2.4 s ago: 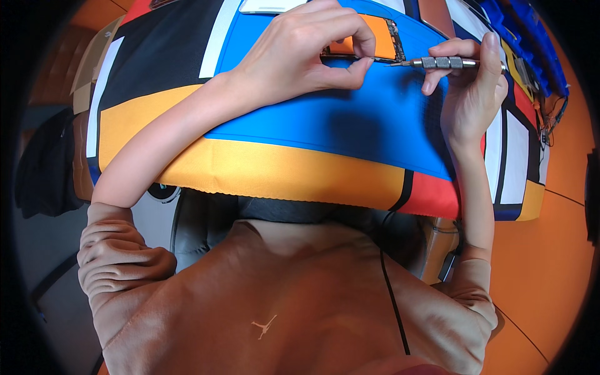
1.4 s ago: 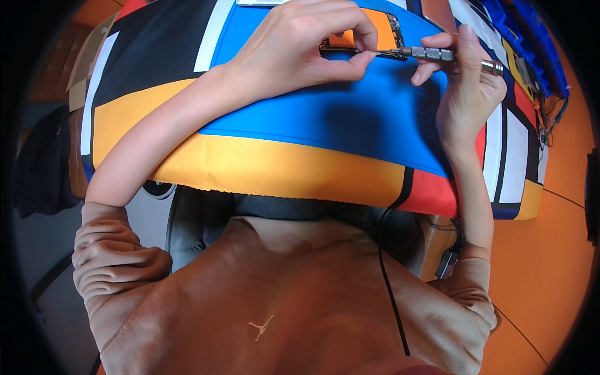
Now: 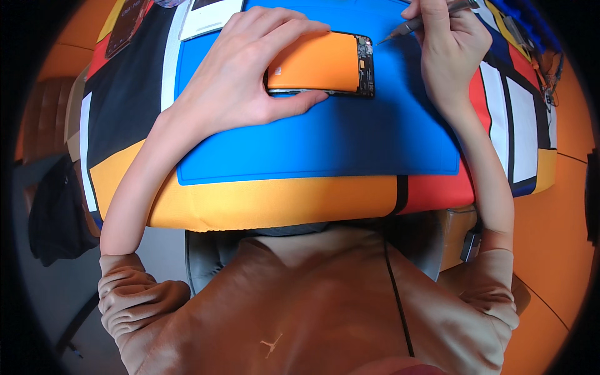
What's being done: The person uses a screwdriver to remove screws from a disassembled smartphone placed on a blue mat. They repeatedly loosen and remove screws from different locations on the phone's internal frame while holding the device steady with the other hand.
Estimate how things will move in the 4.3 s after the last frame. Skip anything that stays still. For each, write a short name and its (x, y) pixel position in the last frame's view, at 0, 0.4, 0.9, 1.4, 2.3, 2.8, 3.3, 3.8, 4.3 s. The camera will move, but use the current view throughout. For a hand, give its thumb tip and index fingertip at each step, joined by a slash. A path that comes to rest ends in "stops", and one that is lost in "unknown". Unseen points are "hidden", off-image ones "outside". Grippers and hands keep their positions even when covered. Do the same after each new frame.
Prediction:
silver precision screwdriver: (422, 21) (418, 41) (413, 41) (407, 38) (409, 37) (407, 33) (421, 41) (414, 72) (411, 71)
opened smartphone with orange battery: (307, 63) (307, 74) stops
left hand: (301, 92)/(326, 32) (301, 106)/(326, 45) (305, 118)/(324, 40) (305, 110)/(323, 38) (306, 109)/(322, 36) unknown
right hand: outside/(411, 16) outside/(398, 30) outside/(396, 29) outside/(390, 26) outside/(391, 21) outside/(390, 23) outside/(406, 37) (427, 15)/(403, 71) (424, 14)/(399, 55)

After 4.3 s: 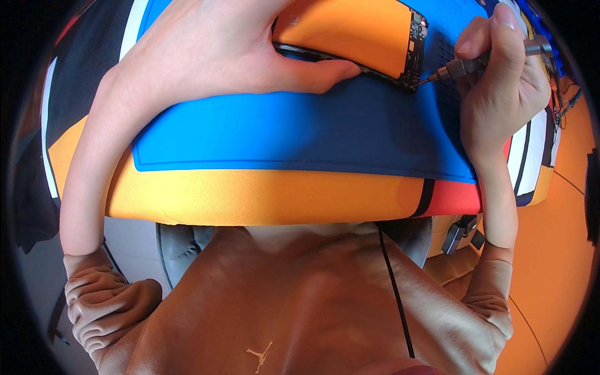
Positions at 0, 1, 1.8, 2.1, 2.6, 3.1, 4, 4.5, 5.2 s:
silver precision screwdriver: (478, 64) (486, 59) (489, 55) (475, 37) (455, 6) outside outside (448, 3) outside
opened smartphone with orange battery: (337, 34) hidden (339, 29) (329, 24) (314, 8) (314, 8) (318, 11) (312, 15) (304, 9)
white phone back cover: outside outside outside outside hidden outside (362, 15) (356, 18) (348, 9)
right hand: (515, 15)/(466, 40) (463, 21)/(513, 29) (457, 21)/(507, 46) (427, 14)/(470, 15) outside outside outside outside outside

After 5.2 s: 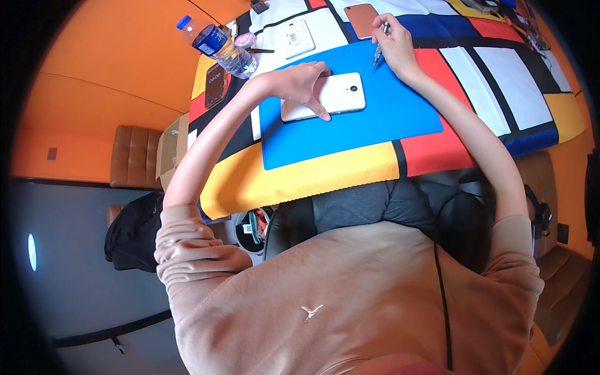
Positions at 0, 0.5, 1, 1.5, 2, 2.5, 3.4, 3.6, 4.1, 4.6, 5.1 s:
silver precision screwdriver: (381, 43) (386, 42) (388, 45) (395, 40) (376, 32) (404, 42) (361, 72) hidden hidden hidden hidden
opened smartphone with orange battery: (323, 101) (318, 94) (329, 26) hidden hidden hidden hidden hidden hidden hidden hidden
white phone back cover: (323, 97) (319, 89) (328, 22) (325, 27) stops
copper phone back housing with battery: (362, 21) (362, 21) (362, 21) (369, 27) (360, 28) (354, 21) (280, 75) (278, 90) (287, 80) (257, 79) (250, 84)
black phone inner frame: hidden hidden hidden hidden hidden (358, 22) (314, 59) (325, 54) (342, 29) (324, 85) (317, 85)
left hand: (328, 123)/(326, 76) (334, 89)/(328, 73) (331, 17)/(316, 22) (389, 23)/(366, 16) (381, 23)/(372, 23) (359, 9)/(354, 13) (337, 53)/(319, 43) (328, 50)/(334, 48) (309, 58)/(313, 61) (246, 45)/(241, 38) (258, 43)/(256, 39)
right hand: (376, 30)/(374, 27) (386, 23)/(383, 24) (387, 25)/(386, 27) (398, 20)/(394, 19) (365, 31)/(366, 25) (393, 12)/(394, 10) (336, 95)/(335, 51) (344, 67)/(338, 53) (360, 45)/(364, 43) (362, 80)/(337, 73) (359, 81)/(329, 78)

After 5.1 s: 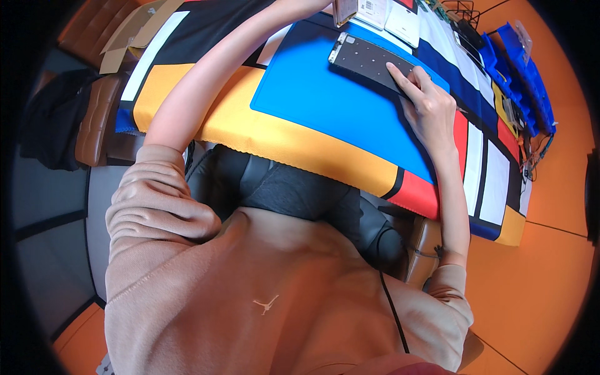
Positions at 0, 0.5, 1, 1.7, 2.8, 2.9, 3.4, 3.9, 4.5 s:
silver precision screwdriver: hidden hidden hidden hidden (406, 92) (404, 95) (431, 98) (443, 90) hidden
copper phone back housing with battery: (344, 9) (344, 13) (346, 14) (348, 16) (380, 57) (379, 62) (385, 65) (385, 70) (387, 43)
black phone inner frame: (375, 66) (394, 54) (374, 72) (415, 49) (383, 108) stops
left hand: outside outside outside outside (396, 25)/(409, 39) (398, 28)/(412, 43) (398, 27)/(414, 41) (399, 23)/(416, 42) (405, 45)/(405, 51)
right hand: (399, 90)/(382, 67) (414, 86)/(405, 53) (400, 96)/(384, 68) (415, 68)/(416, 54) (378, 93)/(400, 44) (371, 100)/(394, 47) (389, 90)/(398, 82) (406, 76)/(407, 65) (413, 69)/(415, 57)

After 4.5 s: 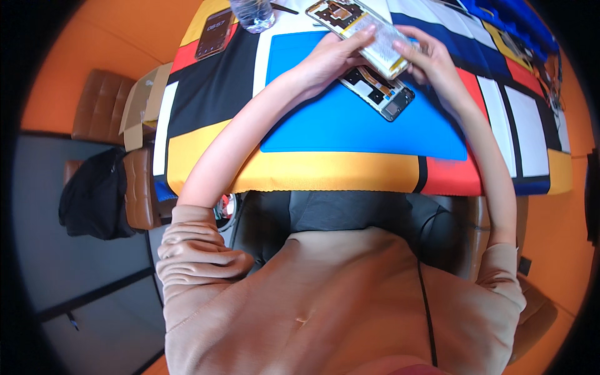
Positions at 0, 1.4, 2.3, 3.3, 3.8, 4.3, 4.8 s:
silver precision screwdriver: hidden (417, 51) (406, 42) (400, 44) stops
copper phone back housing with battery: (362, 34) (405, 18) stops
black phone inner frame: (372, 87) (345, 76) (341, 86) stops
left hand: (371, 30)/(380, 35) (360, 97)/(334, 55) (369, 111)/(371, 69) stops
right hand: (394, 49)/(392, 35) (401, 32)/(399, 26) (386, 37)/(399, 17) (389, 46)/(397, 30) stops

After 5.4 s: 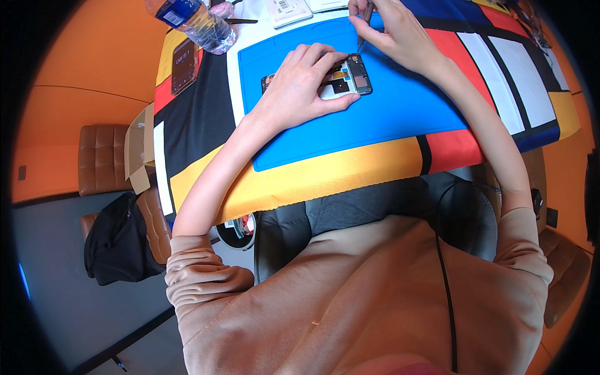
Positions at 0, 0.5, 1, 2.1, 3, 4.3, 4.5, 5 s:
silver precision screwdriver: (366, 21) (367, 20) (358, 11) (377, 22) (369, 33) (365, 30) stops
left hand: (353, 99)/(343, 58) (354, 99)/(344, 57) (351, 87)/(339, 60) (344, 68)/(347, 50) (355, 87)/(331, 46) stops
right hand: (363, 27)/(362, 11) (359, 23)/(364, 10) (359, 9)/(363, 2) (368, 10)/(368, 4) (364, 17)/(361, 7) (358, 36)/(348, 16) (355, 38)/(350, 19) (352, 37)/(349, 16)

